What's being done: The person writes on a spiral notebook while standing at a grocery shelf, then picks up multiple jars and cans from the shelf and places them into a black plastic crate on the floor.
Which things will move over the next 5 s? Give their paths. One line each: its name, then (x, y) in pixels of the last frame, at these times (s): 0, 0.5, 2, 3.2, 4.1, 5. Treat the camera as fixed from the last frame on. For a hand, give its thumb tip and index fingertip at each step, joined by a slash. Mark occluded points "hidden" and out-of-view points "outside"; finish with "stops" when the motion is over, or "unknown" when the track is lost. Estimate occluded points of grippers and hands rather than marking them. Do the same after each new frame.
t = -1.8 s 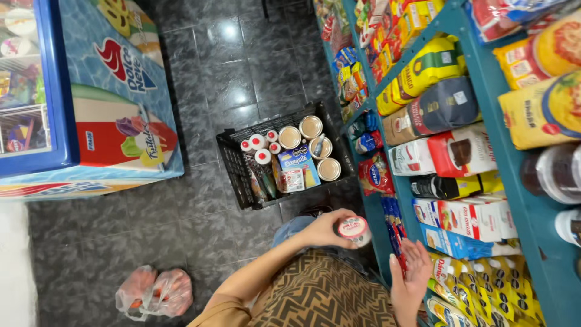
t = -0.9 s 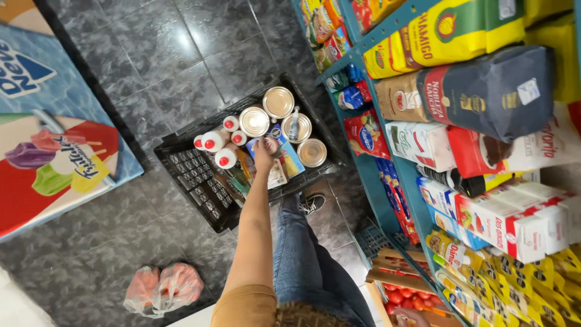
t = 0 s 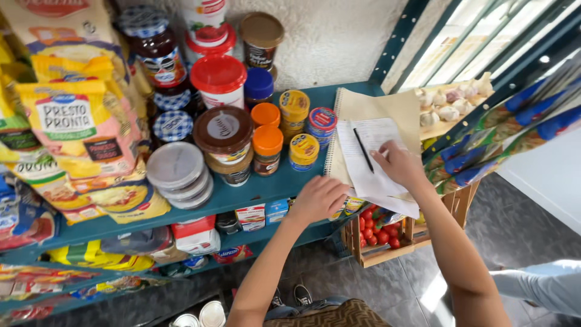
black pen with white cap: (363, 150) (396, 139) (375, 158) (376, 157) (377, 157) (382, 153)
left hand: (350, 201)/(351, 195) (352, 203)/(362, 181) (347, 191)/(355, 174) stops
right hand: (374, 159)/(384, 159) (380, 148)/(381, 151) (347, 160)/(348, 162) (348, 158)/(349, 161) (350, 156)/(351, 160) (354, 155)/(353, 158)

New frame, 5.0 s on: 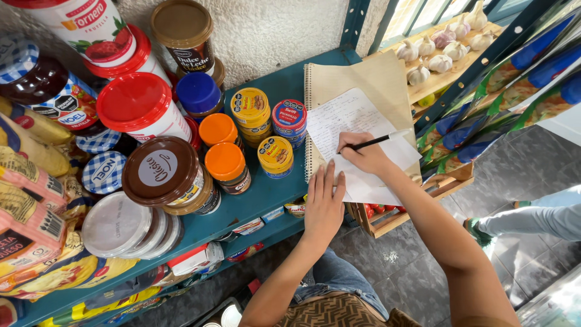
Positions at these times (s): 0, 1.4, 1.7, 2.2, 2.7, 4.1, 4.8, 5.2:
black pen with white cap: (374, 142) (373, 142) (375, 142) (374, 142) (376, 140) (379, 136) (378, 135) (404, 129)
right hand: (340, 153)/(340, 156) (342, 153)/(342, 157) (345, 149)/(345, 154) (347, 149)/(348, 155) (349, 149)/(351, 155) (354, 146)/(353, 152) (354, 146)/(355, 151) (364, 135)/(361, 139)

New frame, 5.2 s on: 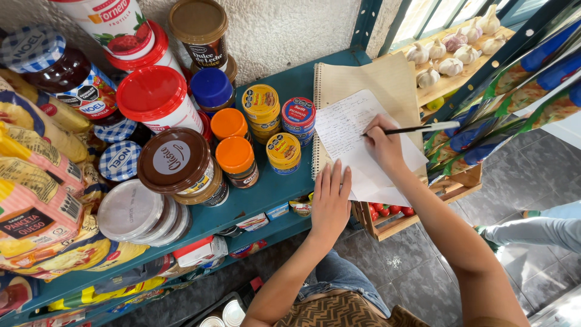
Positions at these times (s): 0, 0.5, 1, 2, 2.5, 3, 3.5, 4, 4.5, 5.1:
black pen with white cap: (410, 129) (397, 128) (354, 162) (300, 132) (264, 108) (394, 104) (409, 123) (392, 122) (388, 133) (387, 135)
white handwritten paper sheet: (368, 139) (362, 134) (362, 131) (355, 133) stops
short stack of yellow cans: (283, 152) (283, 152) (283, 152) (280, 104) (253, 92) stops
left hand: (348, 198)/(351, 173) (398, 219)/(387, 170) (365, 192)/(369, 176) (361, 199)/(365, 171) (361, 202)/(365, 173) (359, 195)/(375, 164) (363, 190)/(375, 166) (365, 192)/(375, 167) (359, 196)/(370, 166) (358, 192)/(371, 164)
right hand: (371, 135)/(367, 138) (364, 123)/(363, 118) (333, 147)/(329, 144) (269, 142)/(302, 110) (249, 124)/(267, 93) (371, 86)/(350, 94) (370, 141)/(368, 139) (360, 134)/(355, 131) (356, 142)/(353, 144) (355, 143)/(353, 145)

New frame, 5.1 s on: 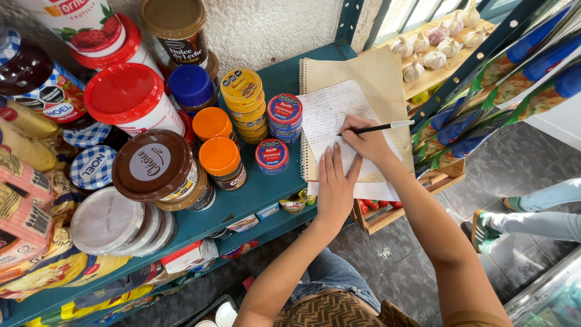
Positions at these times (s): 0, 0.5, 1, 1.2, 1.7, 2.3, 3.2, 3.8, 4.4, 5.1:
black pen with white cap: (376, 128) (376, 128) (379, 125) (379, 126) (378, 125) (378, 125) (380, 123) (390, 112) (385, 122) (385, 121)
right hand: (344, 137)/(342, 139) (346, 137)/(345, 140) (349, 135)/(348, 140) (349, 135)/(348, 140) (348, 135)/(349, 140) (350, 134)/(351, 139) (351, 133)/(353, 139) (355, 129)/(352, 129) (349, 134)/(351, 138) (350, 133)/(350, 137)

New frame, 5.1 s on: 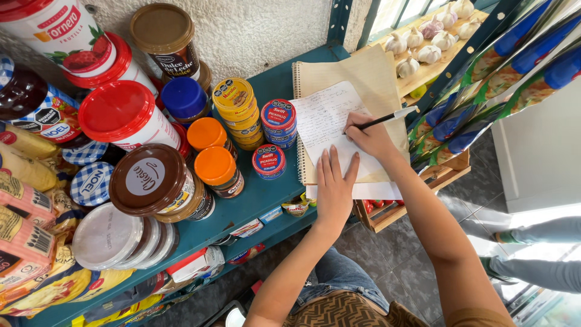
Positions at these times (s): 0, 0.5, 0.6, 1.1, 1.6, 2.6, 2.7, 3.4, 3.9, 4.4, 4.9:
black pen with white cap: (380, 120) (382, 118) (383, 118) (383, 116) (383, 115) (377, 123) (377, 123) (381, 120) (378, 119) (371, 117) (363, 132)
left hand: (348, 184)/(358, 157) (359, 202)/(334, 168) (338, 198)/(305, 174) (308, 158)/(280, 132) (317, 176)/(293, 160) (360, 206)/(365, 168) (356, 205)/(364, 167) (352, 205)/(365, 167) (353, 203)/(365, 168) (350, 199)/(363, 168) (348, 197)/(357, 167)
right hand: (346, 134)/(346, 138) (349, 134)/(348, 138) (349, 135)/(348, 139) (349, 135)/(349, 138) (349, 134)/(350, 138) (346, 135)/(349, 139) (346, 135)/(349, 139) (349, 135)/(352, 139) (349, 132)/(350, 137) (336, 127)/(332, 123) (330, 125)/(325, 114)

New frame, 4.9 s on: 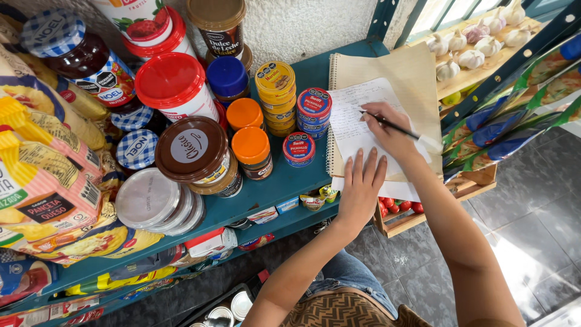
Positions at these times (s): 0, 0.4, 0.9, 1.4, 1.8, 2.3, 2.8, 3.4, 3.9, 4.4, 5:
black pen with white cap: (399, 129) (320, 145) (320, 154) (327, 165) (322, 173) (420, 112) (406, 119) (404, 128) (404, 129) (404, 130) (409, 128)
left hand: (374, 194)/(388, 164) (374, 193)/(379, 179) (372, 192)/(380, 177) (373, 195)/(379, 184) (371, 194)/(379, 180) (377, 202)/(387, 170) (375, 201)/(379, 161) (366, 188)/(375, 155) stops
right hand: (366, 119)/(362, 107) (295, 143)/(288, 119) (296, 148)/(285, 130) (299, 162)/(289, 146) (292, 182)/(282, 153) (387, 101)/(372, 105) (371, 136)/(367, 136) (369, 135)/(368, 138) (370, 135)/(371, 138) stops

